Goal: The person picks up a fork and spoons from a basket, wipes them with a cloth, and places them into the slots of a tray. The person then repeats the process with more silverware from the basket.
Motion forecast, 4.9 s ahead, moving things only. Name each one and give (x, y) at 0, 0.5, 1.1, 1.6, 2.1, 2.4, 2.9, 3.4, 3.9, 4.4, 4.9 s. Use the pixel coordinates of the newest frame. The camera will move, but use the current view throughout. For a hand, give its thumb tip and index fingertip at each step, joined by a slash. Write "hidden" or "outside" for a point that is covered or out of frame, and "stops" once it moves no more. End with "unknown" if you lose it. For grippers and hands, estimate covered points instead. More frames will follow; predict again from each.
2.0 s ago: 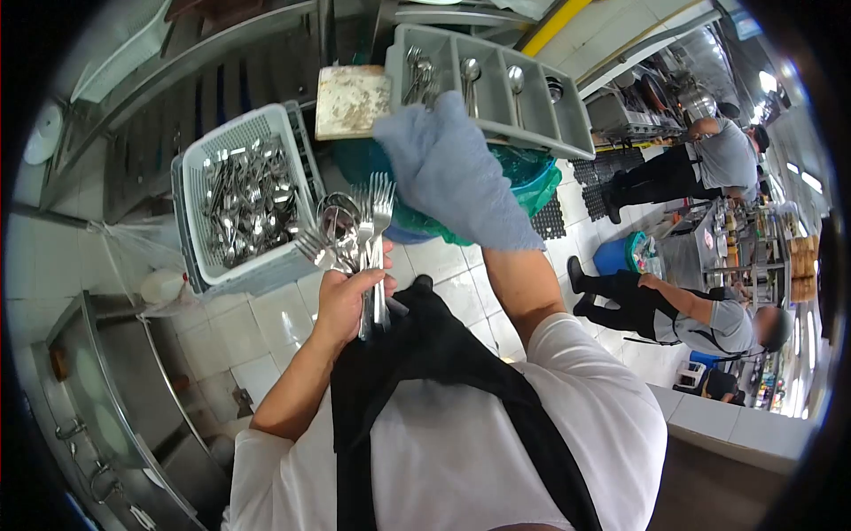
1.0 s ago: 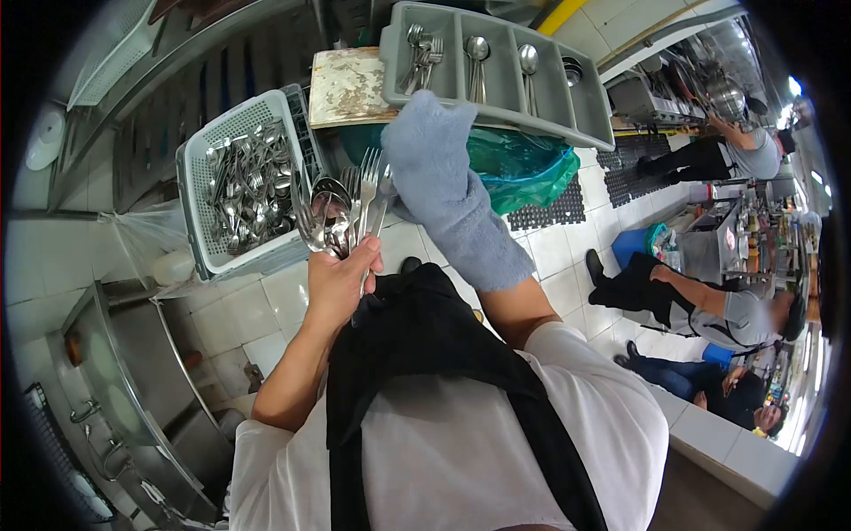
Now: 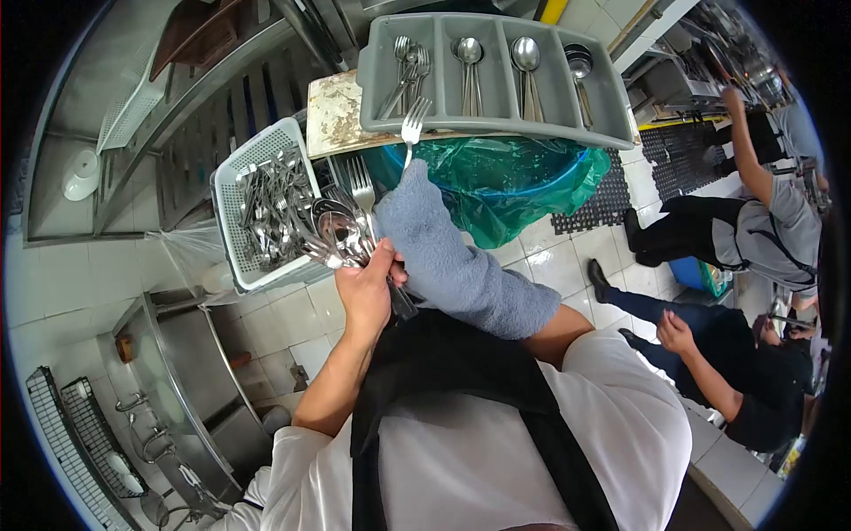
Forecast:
blue-grey cloth: (445, 259) (437, 201) (413, 218) (314, 284) (317, 281) (329, 267) (390, 246) (377, 250) (339, 289) (344, 295) (388, 210)
bunch of forks and spoons: (348, 239) (341, 260) (306, 265) (280, 280) (260, 271) (280, 268) (287, 264) (288, 259) (278, 264) (272, 276) (303, 273)
steel table fork: (366, 206) (370, 223) (349, 241) (291, 253) (263, 191) hidden hidden hidden hidden hidden hidden
steel table fork: hidden hidden hidden hidden hidden hidden (315, 252) (328, 261) (300, 255) (295, 199) (342, 103)
left hand: (387, 238)/(393, 244) (373, 258)/(380, 249) (341, 271)/(348, 270) (304, 281)/(317, 284) (287, 271)/(296, 273) (296, 270)/(314, 272) (322, 278)/(329, 273) (321, 273)/(330, 279) (305, 278)/(315, 283) (309, 283)/(318, 287) (322, 297)/(337, 278)
right hand: (390, 233)/(396, 224) (381, 180)/(393, 173) (359, 172)/(363, 165) (263, 262)/(271, 245) (263, 265)/(276, 264) (295, 239)/(295, 235) (340, 220)/(337, 216) (327, 228)/(330, 216) (300, 261)/(290, 241) (291, 268)/(300, 265) (338, 189)/(344, 180)

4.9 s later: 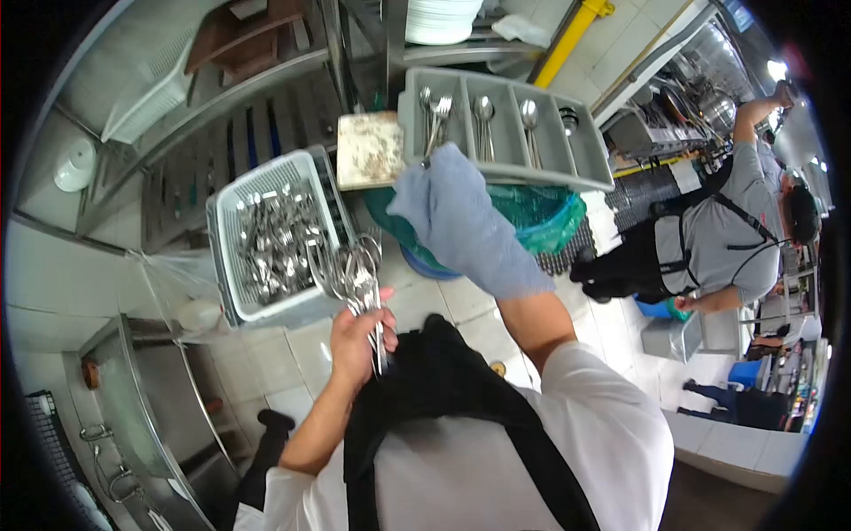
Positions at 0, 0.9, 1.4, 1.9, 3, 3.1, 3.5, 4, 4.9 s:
blue-grey cloth: (463, 219) (456, 260) (443, 283) (445, 286) (437, 254) (436, 253) (442, 283) (453, 296) (515, 214)
bunch of forks and spoons: (355, 283) (366, 261) (348, 264) (346, 267) (345, 275) (344, 275) (348, 278) (358, 266) (372, 273)
steel table fork: hidden (406, 261) (389, 239) (418, 181) hidden hidden hidden hidden hidden
steel spoon: hidden hidden hidden hidden (379, 271) (377, 272) (390, 266) (432, 187) (499, 146)
left hand: (377, 306)/(388, 290) (398, 276)/(404, 277) (380, 278)/(387, 281) (383, 280)/(392, 288) (380, 290)/(385, 293) (379, 290)/(384, 294) (381, 288)/(390, 291) (397, 278)/(403, 287) (401, 283)/(404, 284)
right hand: (418, 198)/(427, 191) (410, 230)/(410, 211) (392, 269)/(391, 242) (400, 278)/(395, 263) (394, 211)/(406, 206) (392, 212)/(404, 206) (389, 286)/(388, 224) (400, 289)/(402, 273) (481, 187)/(494, 184)

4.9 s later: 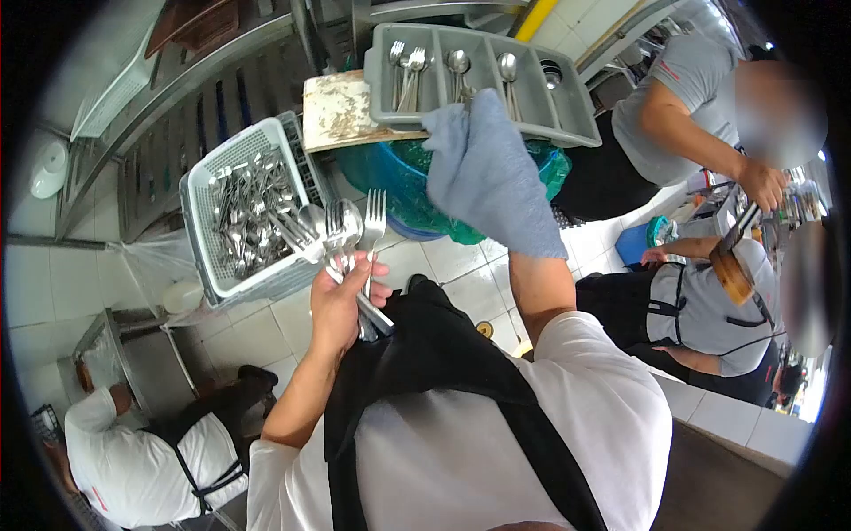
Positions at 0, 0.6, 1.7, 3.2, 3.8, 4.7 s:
blue-grey cloth: (489, 175) (430, 242) (368, 279) (433, 205) (447, 212) (441, 209)
bunch of forks and spoons: (332, 246) (335, 234) (280, 231) (304, 198) (346, 186) (352, 194)
steel spoon: (468, 98) (458, 81) hidden hidden hidden hidden
steel table fork: (374, 236) (375, 247) (345, 158) hidden hidden hidden
steel spoon: hidden hidden hidden (353, 177) (418, 116) hidden
steel spoon: hidden hidden hidden hidden (344, 172) (359, 188)
left hand: (363, 256)/(369, 255) (373, 252)/(378, 251) (308, 247)/(317, 258) (347, 212)/(352, 218) (384, 202)/(392, 214) (391, 214)/(395, 224)
right hand: (448, 146)/(464, 141) (376, 223)/(383, 203) (333, 248)/(339, 241) (381, 174)/(386, 168) (395, 207)/(397, 187) (390, 202)/(390, 188)

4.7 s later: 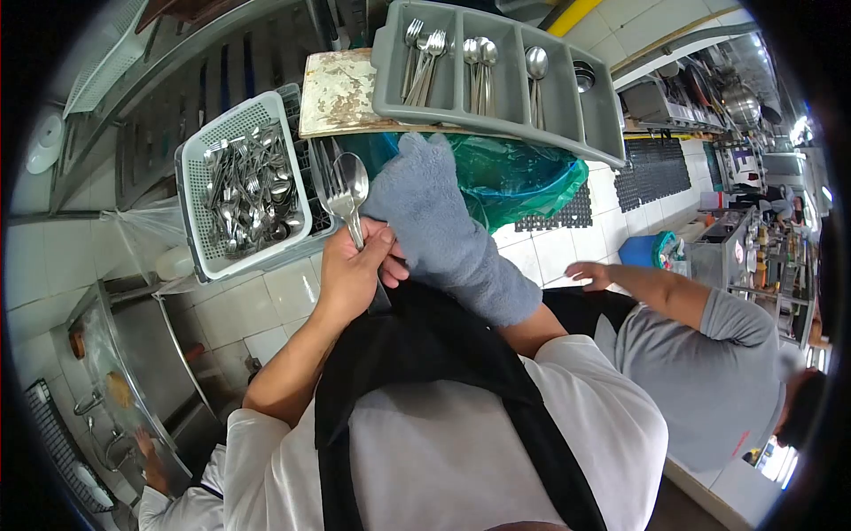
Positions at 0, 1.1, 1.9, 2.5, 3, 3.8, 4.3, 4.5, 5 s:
blue-grey cloth: (441, 228) (390, 233) (383, 257) (389, 246) (412, 190) (395, 241) (437, 189) (428, 214) (407, 208)
bunch of forks and spoons: (346, 199) (288, 200) (303, 208) (295, 201) (299, 210) (300, 201) (319, 206) (318, 209) hidden
steel table fork: hidden hidden hidden hidden (340, 201) (383, 120) (413, 90) hidden hidden
steel spoon: (354, 194) (279, 196) (296, 206) (284, 198) (289, 211) (296, 197) (324, 206) (326, 200) (335, 214)
large three-pronged serving fork: (332, 192) hidden hidden (278, 200) (285, 205) (284, 192) (305, 199) (302, 195) (307, 203)
left hand: (386, 225)/(390, 235) (323, 225)/(334, 239) (327, 227)/(344, 236) (324, 221)/(334, 227) (326, 236)/(334, 246) (331, 227)/(339, 240) (329, 226)/(348, 216) (331, 222)/(351, 228) (338, 240)/(353, 252)
right hand: (386, 215)/(387, 199) (329, 231)/(338, 211) (329, 244)/(336, 226) (325, 212)/(342, 203) (353, 152)/(372, 142) (344, 230)/(348, 213) (380, 154)/(393, 145) (357, 170)/(372, 168) (360, 177)/(365, 162)

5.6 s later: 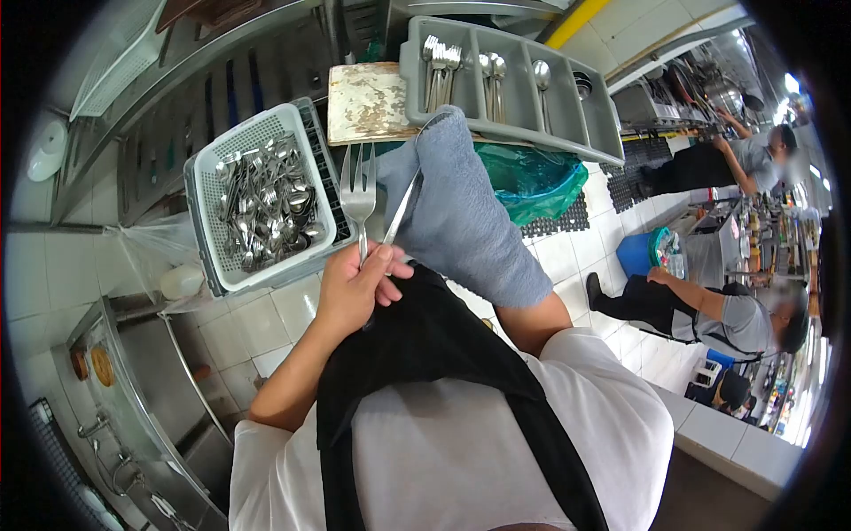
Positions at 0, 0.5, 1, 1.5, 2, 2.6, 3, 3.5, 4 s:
blue-grey cloth: (459, 212) (449, 258) (523, 191) (455, 217) (463, 225) (489, 240) (595, 195) (698, 186) (729, 259)
steel spoon: (406, 202) (420, 140) (512, 99) (504, 77) hidden hidden hidden hidden hidden
large three-pronged serving fork: (358, 203) (361, 194) (388, 195) (401, 205) (397, 190) (463, 136) (564, 115) (541, 77) (541, 77)
left hand: (386, 240)/(397, 252) (397, 232)/(403, 251) (394, 228)/(412, 226) (409, 231)/(421, 246) (400, 234)/(414, 249) (438, 232)/(437, 251) (314, 160)/(314, 151) unknown
right hand: (402, 192)/(408, 174) (392, 255)/(396, 224) (468, 164)/(478, 155) (400, 205)/(408, 182) (416, 196)/(420, 186) (440, 232)/(449, 232) (570, 166)/(579, 150) (651, 143)/(720, 108) (697, 139)/(795, 154)

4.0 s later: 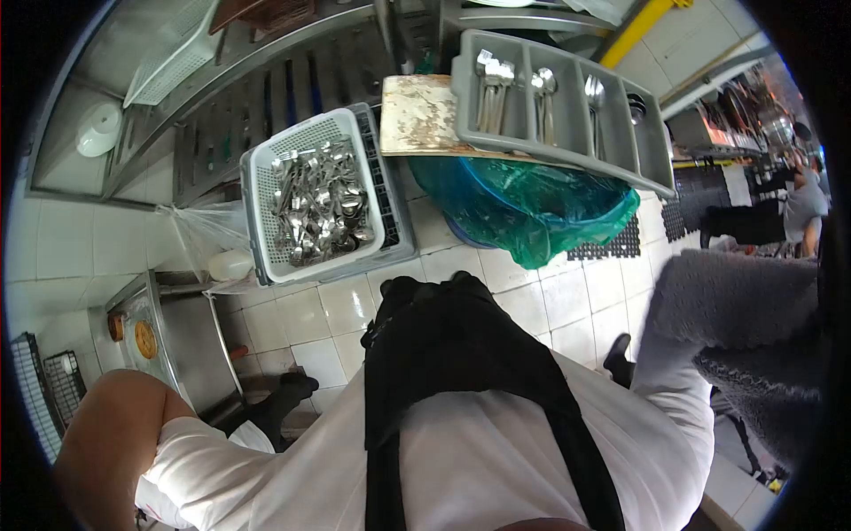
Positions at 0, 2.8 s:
blue-grey cloth: (745, 332) (563, 199)

